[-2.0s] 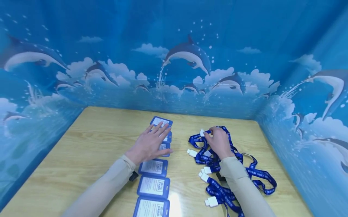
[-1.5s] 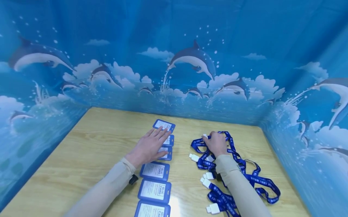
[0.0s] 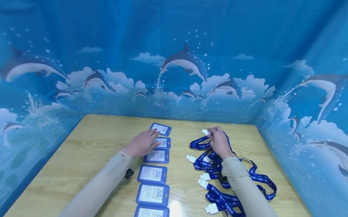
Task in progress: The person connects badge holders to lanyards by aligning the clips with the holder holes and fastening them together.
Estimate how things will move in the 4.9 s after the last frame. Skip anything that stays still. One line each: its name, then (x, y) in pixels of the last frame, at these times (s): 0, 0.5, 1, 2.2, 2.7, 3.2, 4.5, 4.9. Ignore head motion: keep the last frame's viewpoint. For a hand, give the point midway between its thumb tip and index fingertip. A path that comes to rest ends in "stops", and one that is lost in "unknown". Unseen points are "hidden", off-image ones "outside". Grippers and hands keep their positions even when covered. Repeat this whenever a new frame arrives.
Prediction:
blue badge holder: (161, 129) (162, 129) (161, 129) (163, 131) (164, 131) (166, 131) hidden (169, 132)
blue lanyard with white clip: (212, 134) (211, 134) (207, 133) (204, 132) (214, 134) (213, 133) (210, 135) (210, 135)
left hand: (160, 138) (161, 136) (161, 137) (165, 139) (166, 139) (168, 140) unknown
right hand: (207, 132) (206, 131) (203, 132) (196, 131) (192, 132) (189, 132) (182, 136) (182, 136)

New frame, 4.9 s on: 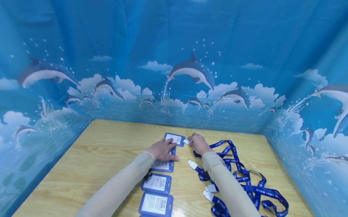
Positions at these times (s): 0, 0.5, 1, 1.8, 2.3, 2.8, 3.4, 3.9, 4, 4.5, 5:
blue lanyard with white clip: (216, 144) (214, 143) (211, 143) (204, 150) stops
blue lanyard with white clip: (215, 169) (215, 169) (215, 169) (215, 169) (215, 169) (215, 169) (215, 169) (216, 169) (217, 168) (215, 160) (211, 156)
right hand: (187, 143) (187, 143) (187, 142) (193, 134) (207, 136) (208, 150) (211, 168) (211, 169) (212, 167) (209, 159) (205, 156)

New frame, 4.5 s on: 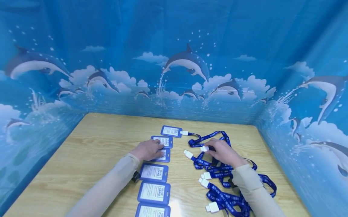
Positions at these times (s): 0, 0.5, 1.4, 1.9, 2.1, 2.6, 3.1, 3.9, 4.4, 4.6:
blue lanyard with white clip: (210, 150) (206, 146) (201, 146) (199, 146) (199, 146) (198, 146) (197, 146) (195, 145) stops
right hand: (205, 149) (200, 146) (195, 146) (194, 146) (193, 146) (192, 146) (191, 146) (188, 145) (186, 145) (185, 145)

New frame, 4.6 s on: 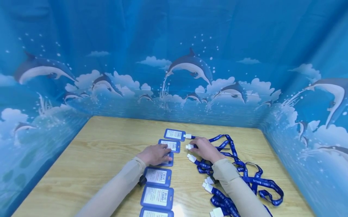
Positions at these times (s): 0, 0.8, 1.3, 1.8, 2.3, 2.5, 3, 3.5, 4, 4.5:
blue lanyard with white clip: (196, 148) (196, 147) (195, 147) (193, 146) (192, 144) (191, 145) (191, 147) (205, 150) stops
blue lanyard with white clip: (203, 165) (203, 165) (203, 165) (203, 165) (203, 165) (203, 165) (203, 165) (203, 165) (199, 162) (198, 159)
right hand: (189, 148) (187, 149) (186, 149) (185, 149) (185, 148) (184, 148) (190, 141) (193, 152) (189, 159) (189, 158)

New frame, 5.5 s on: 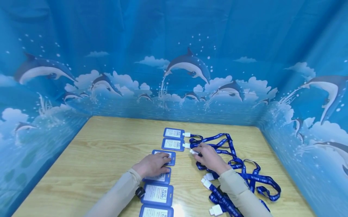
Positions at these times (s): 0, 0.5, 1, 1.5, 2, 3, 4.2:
blue lanyard with white clip: (200, 155) (200, 154) (200, 154) (200, 155) (198, 156) (194, 158) (192, 159)
right hand: (192, 153) (192, 153) (192, 154) (193, 154) (192, 155) (186, 158) (184, 159)

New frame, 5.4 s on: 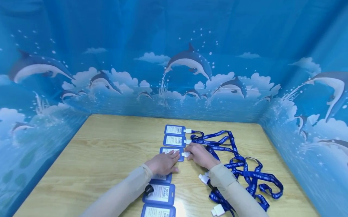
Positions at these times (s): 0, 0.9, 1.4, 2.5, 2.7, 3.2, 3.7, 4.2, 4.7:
blue badge holder: (163, 177) (163, 177) (163, 177) (163, 177) (167, 175) (167, 174) (167, 173) stops
blue lanyard with white clip: (192, 156) (194, 155) (201, 157) stops
blue lanyard with white clip: (217, 175) (217, 175) (217, 175) (217, 174) (217, 174) (216, 173) (216, 170) stops
left hand: (180, 163) (181, 162) (181, 161) (168, 178) (166, 181) (167, 183) (169, 181) stops
right hand: (185, 156) (188, 155) (200, 159) (210, 177) (210, 177) (209, 175) (209, 172) (208, 169) (206, 170)

